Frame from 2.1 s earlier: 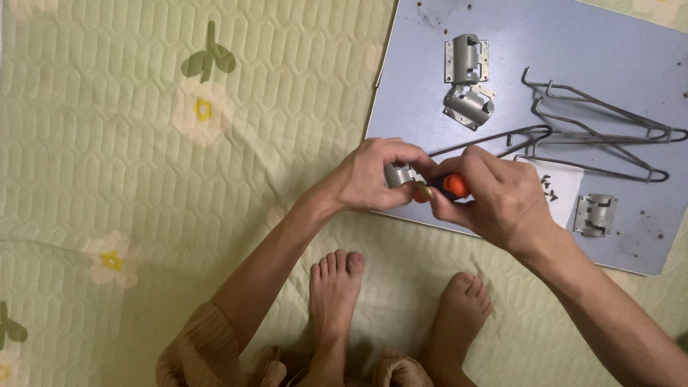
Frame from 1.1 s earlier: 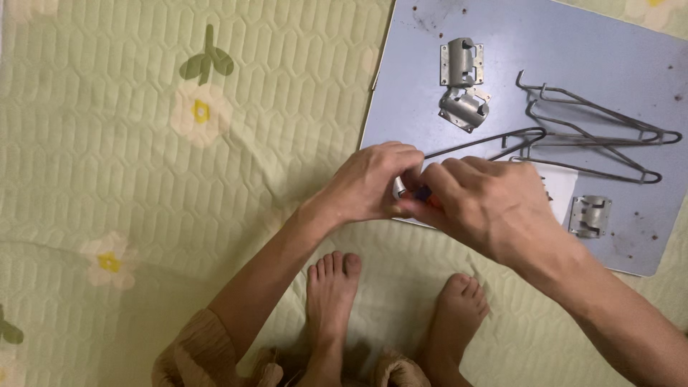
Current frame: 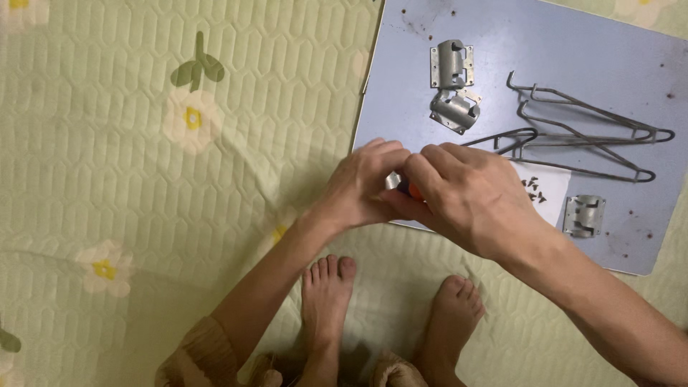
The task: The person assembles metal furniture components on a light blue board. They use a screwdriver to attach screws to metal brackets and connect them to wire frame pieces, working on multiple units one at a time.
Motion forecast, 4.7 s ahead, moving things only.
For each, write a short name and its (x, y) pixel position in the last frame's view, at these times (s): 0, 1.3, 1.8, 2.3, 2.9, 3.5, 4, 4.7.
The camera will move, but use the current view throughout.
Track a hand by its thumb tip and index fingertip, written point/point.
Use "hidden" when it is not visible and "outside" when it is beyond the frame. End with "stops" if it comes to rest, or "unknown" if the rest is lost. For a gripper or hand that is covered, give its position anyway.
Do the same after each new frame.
orange and blue screwdriver: (406, 188) (410, 204) (409, 208) (377, 214) (411, 206) (393, 207) (391, 220) (387, 240)
left hand: (417, 203)/(405, 179) (405, 222)/(411, 190) (403, 217)/(414, 197) (402, 217)/(388, 194) (405, 219)/(411, 196) (405, 226)/(412, 207) (397, 239)/(411, 229) (399, 236)/(390, 222)
right hand: (392, 202)/(420, 180) (412, 221)/(441, 202) (423, 219)/(394, 190) (400, 209)/(413, 188) (407, 216)/(448, 208) (415, 218)/(427, 196) (418, 263)/(392, 236) (404, 265)/(402, 252)

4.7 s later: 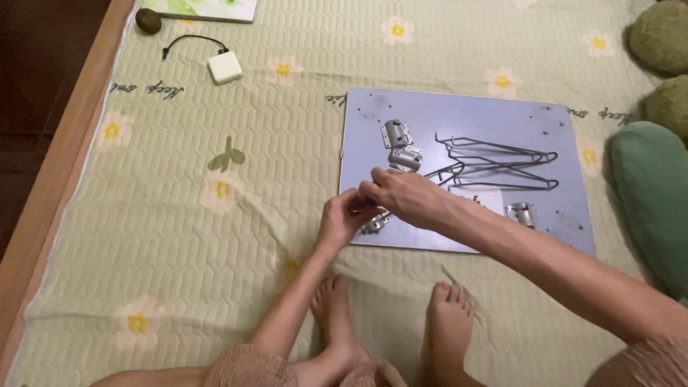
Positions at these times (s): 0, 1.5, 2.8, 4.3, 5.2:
orange and blue screwdriver: (368, 202) hidden hidden (571, 193) (564, 210)
left hand: (378, 209)/(371, 204) (386, 212)/(382, 191) (372, 214)/(377, 206) (476, 194)/(478, 182) (481, 198)/(486, 188)
right hand: (378, 203)/(374, 191) (373, 213)/(379, 213) (399, 193)/(397, 180) (605, 186)/(595, 196) (596, 206)/(583, 218)

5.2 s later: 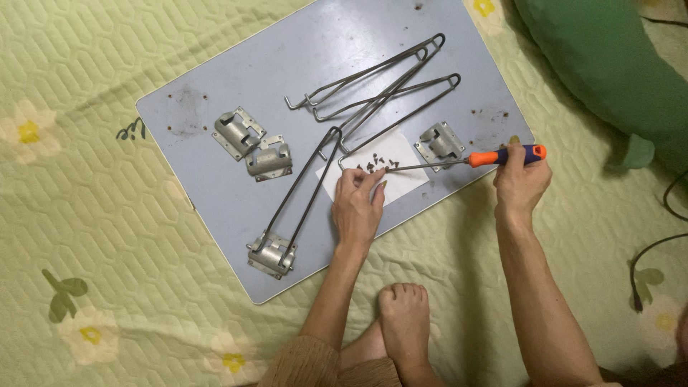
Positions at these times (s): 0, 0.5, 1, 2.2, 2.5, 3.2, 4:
orange and blue screwdriver: (479, 159) (490, 157) (404, 162) (443, 170) (455, 158) (311, 206) (293, 207)
dark wire hairpin leg: (305, 191) (305, 191) (305, 191) (320, 178) (312, 181) (234, 304) (239, 314)
small dark screw: (385, 170) (377, 170) (303, 216) (339, 200) (343, 189) (259, 252) (242, 259)
left hand: (382, 187)/(382, 172) (375, 184)/(372, 169) (276, 230)/(271, 222) (330, 195)/(306, 177) (315, 206)/(295, 190) (255, 287)/(232, 294) (222, 250)/(227, 240)
right hand: (514, 142)/(504, 165) (527, 144)/(515, 161) (438, 128)/(436, 131) (484, 157)/(491, 154) (503, 149)/(501, 146) (315, 182)/(327, 178) (296, 187)/(310, 182)

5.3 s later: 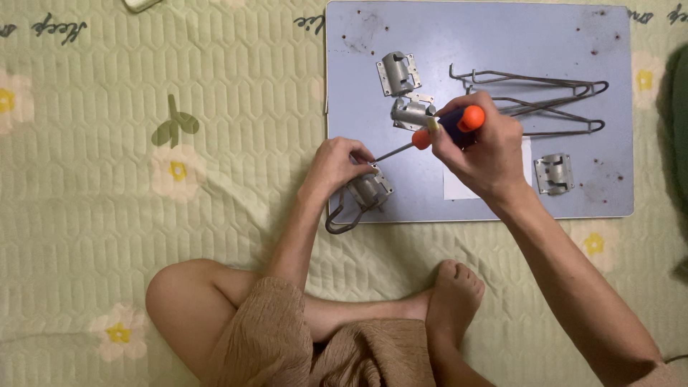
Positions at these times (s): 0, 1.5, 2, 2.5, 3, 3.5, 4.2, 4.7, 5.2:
orange and blue screwdriver: (428, 135) (440, 134) (415, 139) (409, 138) (394, 143) (389, 145) (388, 147) (380, 158) (383, 144)
left hand: (372, 170)/(370, 158) (376, 163)/(378, 153) (363, 140)/(361, 124) (371, 137)/(374, 122) (350, 139)/(359, 133) (361, 172)/(364, 152) (369, 193)/(370, 163) (383, 179)/(377, 146) (387, 155)/(389, 139)
right hand: (432, 125)/(451, 113) (450, 125)/(470, 106) (416, 138)/(429, 116) (403, 140)/(421, 117) (383, 149)/(403, 128) (380, 158)/(388, 133) (381, 150)/(413, 139) (363, 117)/(395, 137) (395, 143)/(387, 126)

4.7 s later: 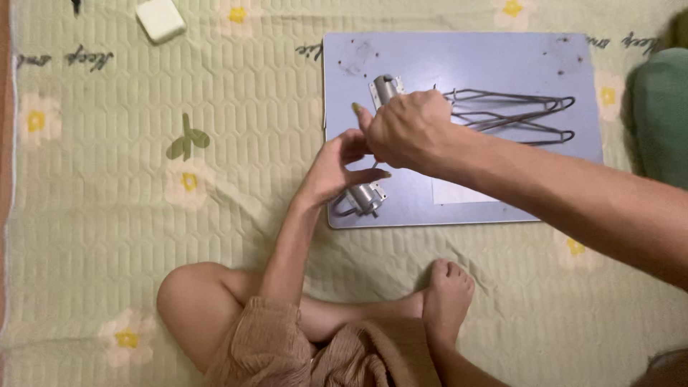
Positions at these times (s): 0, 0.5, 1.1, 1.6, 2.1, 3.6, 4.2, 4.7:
orange and blue screwdriver: (380, 156) (382, 146) (400, 140) hidden hidden hidden hidden (401, 149)
left hand: (384, 176)/(377, 147) (386, 156)/(387, 142) (394, 161)/(384, 150) (404, 165)/(398, 144) (395, 161)/(393, 145) (396, 158)/(393, 145) (395, 165)/(393, 143) (400, 164)/(399, 146)
right hand: (363, 120)/(392, 138) (392, 141)/(384, 128) (385, 142)/(400, 116) (383, 135)/(407, 136) (411, 147)/(404, 135) (391, 135)/(416, 136) (389, 147)/(410, 141) (411, 149)/(414, 136)

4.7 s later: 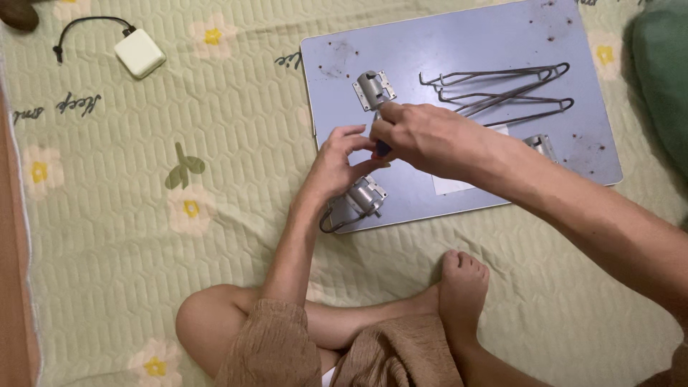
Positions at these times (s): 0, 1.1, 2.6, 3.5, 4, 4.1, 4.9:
orange and blue screwdriver: (381, 153) hidden hidden (532, 136) (548, 136) (547, 137) (543, 139)
left hand: (383, 166)/(379, 149) (379, 168)/(368, 152) (383, 180)/(391, 155) (445, 160)/(443, 156) (458, 160)/(450, 152) (458, 159)/(448, 152) (447, 153)/(443, 145)
right hand: (389, 152)/(389, 138) (367, 158)/(387, 144) (379, 163)/(400, 149) (545, 129)/(556, 130) (564, 131)/(571, 130) stops

